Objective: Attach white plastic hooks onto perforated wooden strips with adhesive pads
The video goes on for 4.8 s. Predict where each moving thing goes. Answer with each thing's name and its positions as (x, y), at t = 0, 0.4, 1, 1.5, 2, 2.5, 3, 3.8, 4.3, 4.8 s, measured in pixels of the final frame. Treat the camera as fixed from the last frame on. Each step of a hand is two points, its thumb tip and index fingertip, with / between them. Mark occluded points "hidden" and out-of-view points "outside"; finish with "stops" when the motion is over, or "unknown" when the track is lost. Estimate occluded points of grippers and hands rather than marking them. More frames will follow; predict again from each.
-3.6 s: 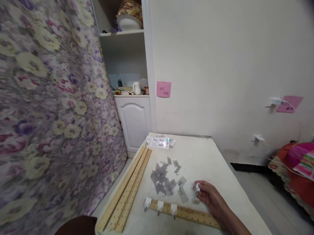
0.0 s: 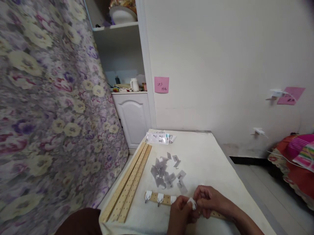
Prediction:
white plastic hook: (192, 204) (193, 211) (187, 206) (191, 212) (190, 209) (192, 202) (187, 204) stops
left hand: (194, 201)/(191, 205) (194, 209)/(191, 215) (188, 204)/(187, 214) (191, 209)/(189, 218) (192, 210)/(190, 216) (190, 206)/(198, 217) (188, 207)/(192, 218) (188, 204)/(192, 216) stops
right hand: (198, 206)/(196, 201) (197, 206)/(196, 205) (190, 200)/(187, 199) (197, 204)/(191, 205) (194, 211)/(193, 209) (191, 202)/(191, 198) (191, 200)/(189, 202) stops

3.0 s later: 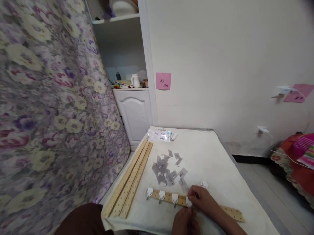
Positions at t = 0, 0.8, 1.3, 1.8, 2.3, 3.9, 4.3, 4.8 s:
white plastic hook: hidden hidden hidden hidden hidden hidden (162, 156) (163, 149)
left hand: (190, 205)/(194, 215) (189, 202)/(194, 214) (189, 202)/(193, 212) (188, 202)/(192, 212) (189, 204)/(193, 211) (181, 187)/(183, 195) (162, 155)/(162, 155) (163, 149)/(162, 150)
right hand: (192, 198)/(190, 199) (193, 197)/(191, 199) (193, 197)/(190, 199) (192, 198)/(190, 199) (192, 198)/(189, 198) (210, 190)/(202, 184) (210, 191)/(201, 185) (209, 191)/(204, 188)

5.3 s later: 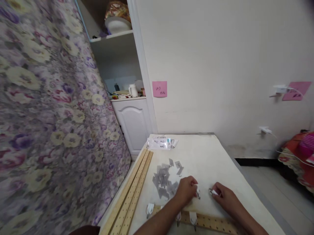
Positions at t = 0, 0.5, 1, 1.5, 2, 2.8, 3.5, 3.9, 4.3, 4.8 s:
white plastic hook: (213, 192) (206, 197) (208, 205) (210, 209) (208, 205) (197, 201) (198, 204) (203, 208) (207, 208) (203, 205)
left hand: (194, 186)/(198, 184) (203, 193)/(204, 194) (208, 207)/(206, 208) (205, 206)/(212, 207) (207, 204)/(205, 203) (198, 203)/(195, 195) (200, 203)/(198, 197) (202, 208)/(200, 202) (208, 215)/(202, 200) (203, 206)/(207, 206)
right hand: (215, 195)/(215, 195) (206, 196)/(206, 195) (209, 200)/(209, 204) (212, 205)/(208, 201) (209, 205)/(209, 203) (203, 205)/(206, 205) (203, 201)/(203, 202) (204, 200)/(204, 197) (207, 201)/(206, 198) (205, 201)/(206, 203)

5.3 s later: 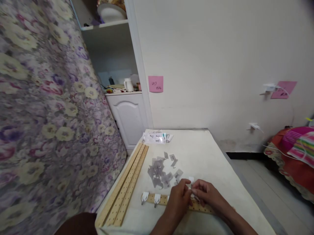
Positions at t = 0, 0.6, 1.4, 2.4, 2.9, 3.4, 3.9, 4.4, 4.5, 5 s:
white plastic hook: (192, 194) (199, 193) (200, 203) stops
left hand: (191, 191)/(193, 185) (197, 192)/(197, 184) (208, 219)/(206, 215) (200, 208)/(206, 214) (197, 208)/(206, 215) stops
right hand: (193, 189)/(195, 192) (198, 195)/(198, 189) (201, 200)/(200, 199) (203, 200)/(201, 201) (204, 201)/(201, 201) (203, 202)/(201, 200) (202, 203)/(200, 200) (219, 176)/(219, 178) (209, 188)/(209, 188) (202, 202)/(200, 201)

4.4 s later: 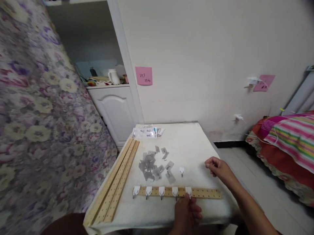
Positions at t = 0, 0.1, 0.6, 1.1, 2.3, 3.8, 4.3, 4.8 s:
white plastic hook: (182, 171) (182, 171) (182, 171) (182, 171) (182, 171) (181, 171) (184, 172) (188, 174)
right hand: (206, 166)/(206, 167) (197, 177)/(197, 177) (191, 191)/(189, 189) (192, 182)/(190, 182) (194, 189)/(192, 189) (191, 175)/(181, 168) (189, 175)/(184, 172) (189, 174)/(190, 173)

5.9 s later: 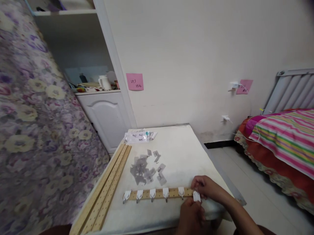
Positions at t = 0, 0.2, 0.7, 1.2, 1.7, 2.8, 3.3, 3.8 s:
white plastic hook: (197, 196) (197, 194) (198, 197) (196, 193) (196, 190) (197, 192) (200, 190) (203, 181)
left hand: (201, 200)/(199, 203) (200, 196)/(199, 200) (202, 202)/(201, 203) (195, 196)/(195, 201) (202, 205)/(203, 203) (200, 198)/(199, 201) (197, 184)/(198, 187) (198, 181)/(199, 180)
right hand: (196, 190)/(193, 190) (197, 187)/(192, 187) (204, 192)/(197, 192) (197, 195)/(196, 193) (196, 187)/(196, 187) (200, 190)/(196, 187) (202, 193)/(203, 191) (203, 181)/(203, 182)

